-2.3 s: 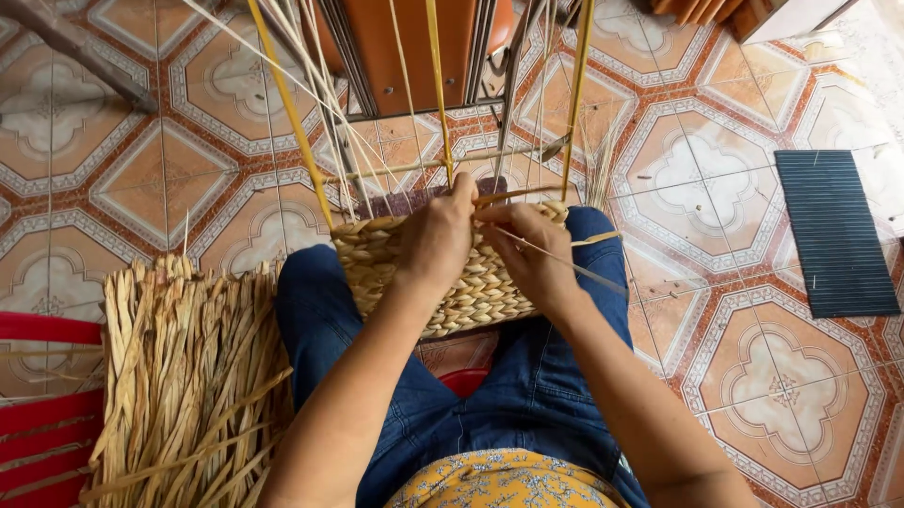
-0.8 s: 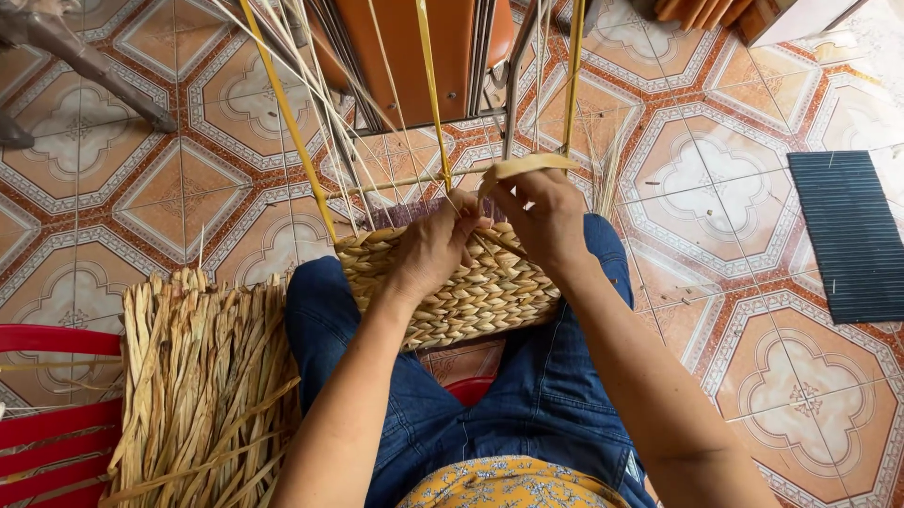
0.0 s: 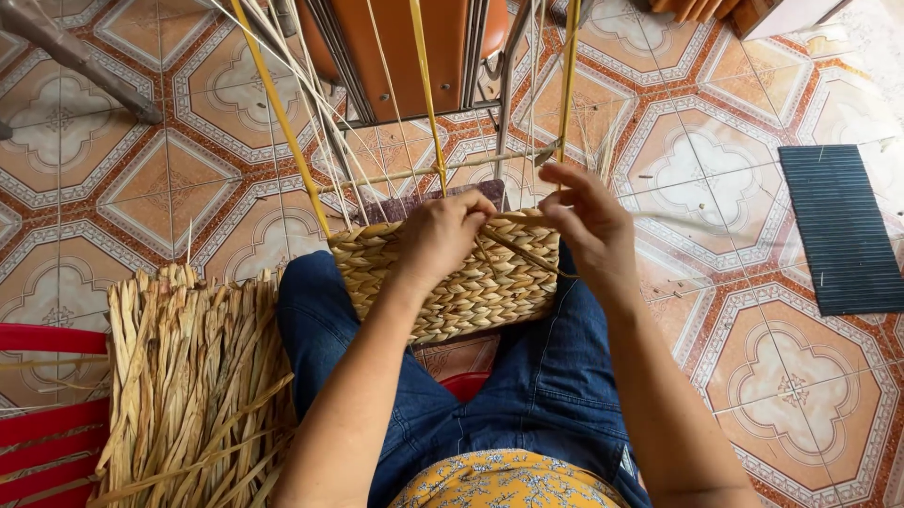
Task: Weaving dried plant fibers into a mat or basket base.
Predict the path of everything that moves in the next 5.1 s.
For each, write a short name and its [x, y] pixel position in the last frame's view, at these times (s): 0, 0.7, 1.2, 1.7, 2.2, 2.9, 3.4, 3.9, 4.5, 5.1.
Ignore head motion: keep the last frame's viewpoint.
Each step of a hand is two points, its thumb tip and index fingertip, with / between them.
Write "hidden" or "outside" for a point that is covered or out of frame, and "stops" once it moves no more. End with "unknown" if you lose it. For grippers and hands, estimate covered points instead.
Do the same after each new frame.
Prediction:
dried fiber strand: hidden hidden hidden hidden hidden hidden [136, 391] [137, 360] [222, 277] [408, 277]
left hand: [485, 212]/[486, 216] [479, 194]/[486, 200] [490, 198]/[478, 186] [494, 210]/[486, 204] [494, 208]/[505, 198] [271, 292]/[274, 281] [168, 353]/[150, 354] [149, 324]/[151, 325] [239, 266]/[231, 254] [456, 243]/[456, 238]
right hand: [552, 206]/[544, 180] [545, 222]/[559, 219] [506, 247]/[517, 237] [516, 207]/[514, 193] [527, 217]/[535, 201] [527, 200]/[538, 198] [526, 200]/[537, 198] [529, 199]/[540, 200] [526, 203]/[536, 201] [471, 257]/[471, 222]

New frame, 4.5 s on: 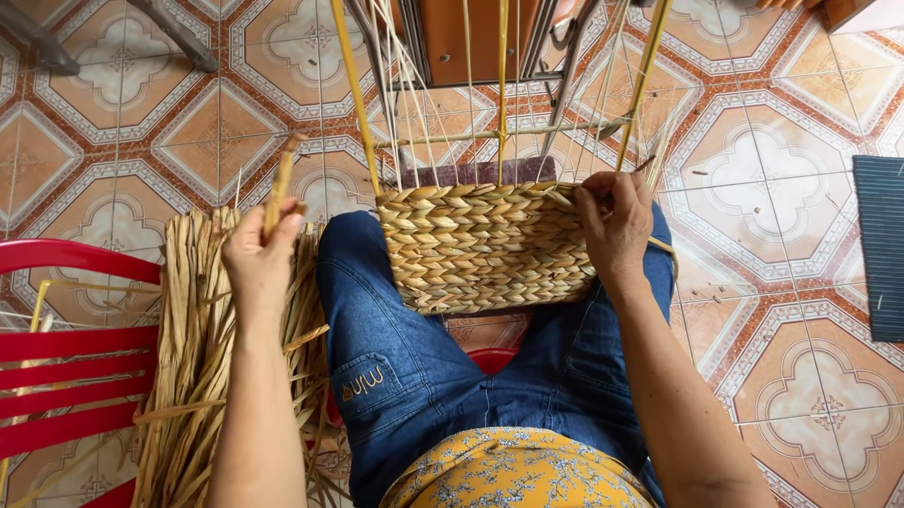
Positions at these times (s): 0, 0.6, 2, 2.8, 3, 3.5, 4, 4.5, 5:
dried fiber strand: [271, 226] [460, 246] [366, 276] [365, 275] [365, 275] [368, 276] [367, 279] [364, 280] [358, 275]
left hand: [288, 217]/[282, 205] [516, 216]/[515, 211] [544, 199]/[543, 177] [538, 175]/[545, 165] [552, 182]/[550, 171] [541, 203]/[541, 198] [554, 175]/[552, 170] [555, 178]/[552, 179] [562, 179]/[559, 186]
right hand: [581, 188]/[592, 187] [524, 234]/[528, 198] [587, 201]/[593, 184] [571, 189]/[588, 178] [585, 185]/[595, 170] [557, 194]/[561, 167] [574, 228]/[587, 220] [581, 177]/[579, 181] [645, 168]/[628, 161]

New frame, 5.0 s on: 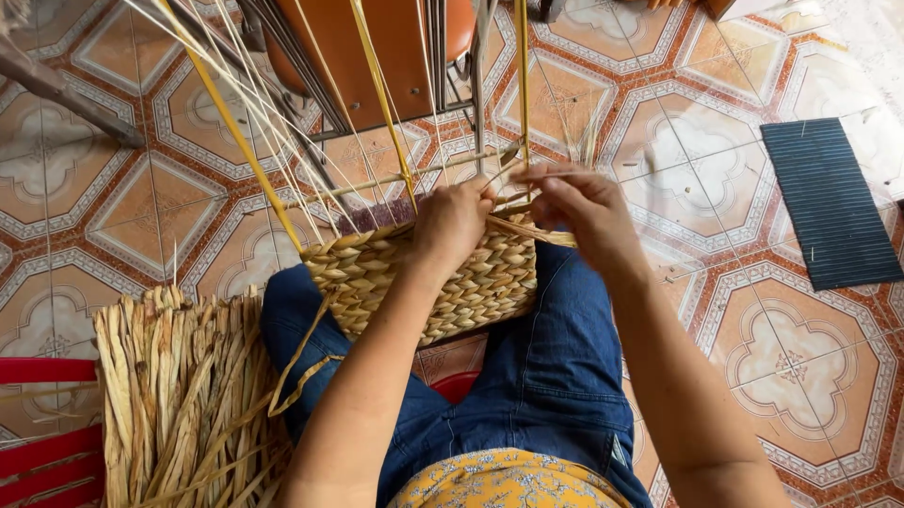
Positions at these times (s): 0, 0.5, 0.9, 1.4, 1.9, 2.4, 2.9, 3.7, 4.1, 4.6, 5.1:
left hand: [487, 204]/[486, 210] [480, 210]/[480, 206] [492, 197]/[488, 180] [500, 206]/[496, 205] [503, 199]/[496, 197] [515, 201]/[518, 200] [510, 200]/[499, 181] [519, 221]/[510, 220] [514, 198]/[505, 199] [498, 196]/[499, 190] [505, 223]/[507, 214]
right hand: [551, 184]/[535, 179] [552, 201]/[557, 195] [526, 228]/[538, 215] [526, 216]/[518, 203] [580, 190]/[572, 190] [535, 217]/[541, 208] [536, 258]/[545, 248] [519, 200]/[527, 186] [527, 179]/[511, 171] [537, 175]/[525, 168] [587, 167]/[581, 165]

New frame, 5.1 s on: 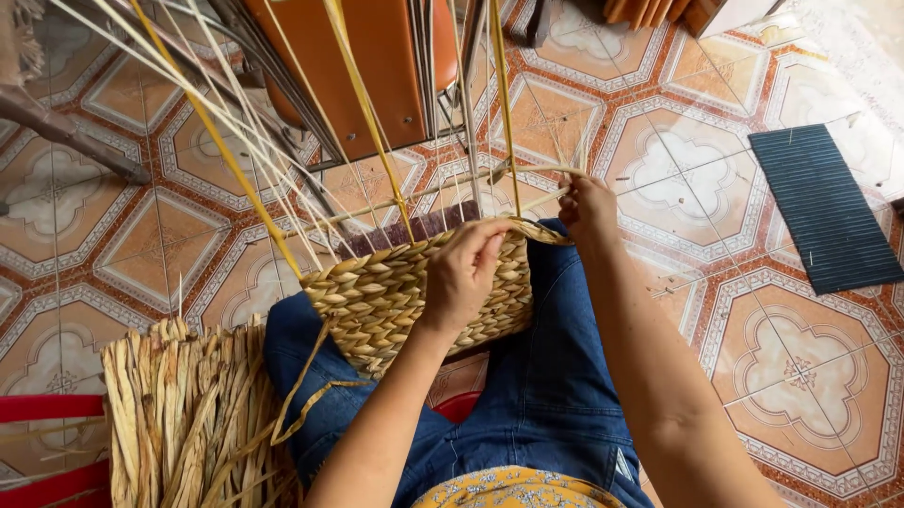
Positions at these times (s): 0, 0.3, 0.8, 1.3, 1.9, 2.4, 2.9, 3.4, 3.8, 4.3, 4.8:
left hand: [495, 234]/[496, 225] [507, 241]/[514, 221] [515, 215]/[511, 208] [515, 218]/[514, 215] [505, 196]/[497, 197] [509, 266]/[499, 245] [440, 385]/[448, 390] [483, 215]/[487, 201] [496, 229]/[488, 208] [518, 242]/[519, 218] [511, 264]/[473, 217]
right hand: [576, 176]/[570, 174] [624, 171]/[602, 178] [525, 232]/[527, 187] [520, 209]/[516, 201] [520, 221]/[504, 200] [520, 218]/[510, 212] [523, 220]/[511, 198] [513, 204]/[514, 197] [516, 200]/[513, 193] [505, 207]/[503, 206] [500, 201]/[506, 194]

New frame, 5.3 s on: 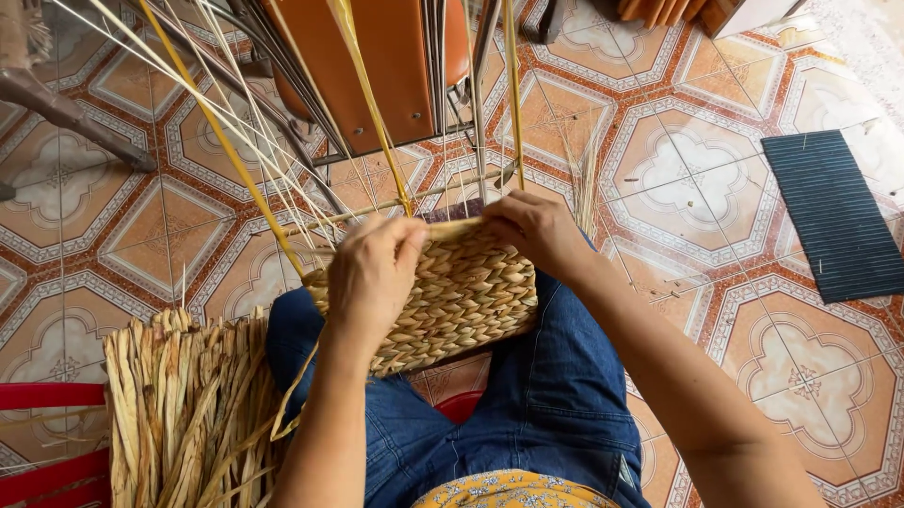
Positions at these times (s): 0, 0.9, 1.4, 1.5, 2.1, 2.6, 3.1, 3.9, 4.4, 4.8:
dried fiber strand: [304, 367] [292, 377] [285, 373] [291, 367] [285, 370] [277, 377] [286, 372] [279, 377] [227, 408] [252, 395]
left hand: [429, 239]/[426, 239] [424, 206]/[466, 195] [449, 234]/[424, 208] [444, 247]/[427, 235] [450, 248]/[443, 237] [465, 220]/[461, 208] [403, 224]/[419, 203] [448, 244]/[443, 240] [410, 243]/[392, 238] [435, 199]/[441, 210]
right hand: [486, 229]/[482, 214] [489, 206]/[488, 200] [485, 214]/[481, 204] [483, 208]/[489, 204] [486, 223]/[478, 203] [480, 213]/[485, 205] [468, 216]/[463, 207] [502, 196]/[494, 195] [448, 228]/[447, 216] [462, 214]/[466, 209]

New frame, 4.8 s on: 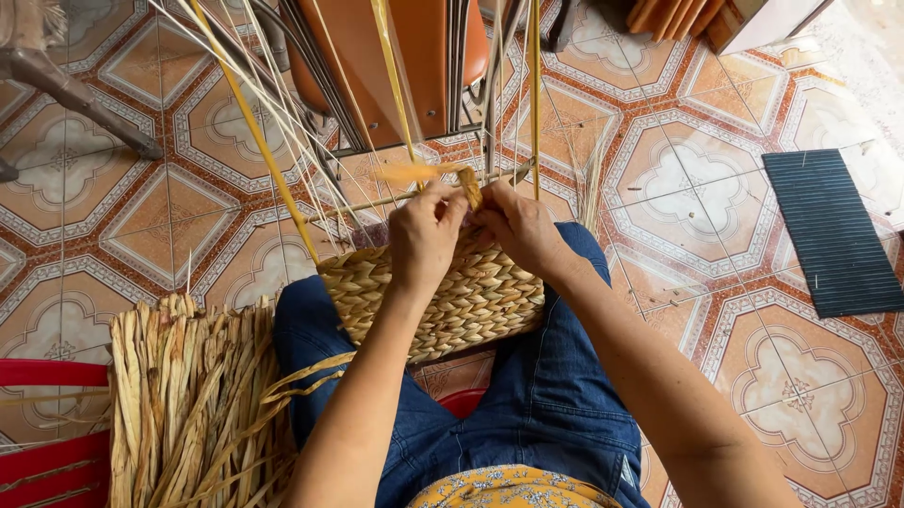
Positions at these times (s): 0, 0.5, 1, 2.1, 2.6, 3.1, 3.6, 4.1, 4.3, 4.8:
dried fiber strand: hidden hidden hidden hidden hidden [243, 406] [251, 324] [363, 280] [358, 295] [361, 312]
left hand: [455, 196]/[459, 208] [426, 249]/[420, 229] [439, 252]/[429, 241] [431, 247]/[418, 236] [375, 325]/[363, 320] [260, 398]/[249, 389] [251, 334]/[249, 317] [418, 286]/[418, 263] [446, 276]/[443, 255] [430, 273]/[421, 269]
right hand: [480, 212]/[484, 207] [470, 220]/[465, 211] [487, 206]/[485, 201] [452, 224]/[449, 217] [459, 217]/[459, 208] [496, 244]/[483, 241] [503, 250]/[494, 241] [462, 269]/[464, 264] [470, 253]/[464, 249] [464, 216]/[469, 213]

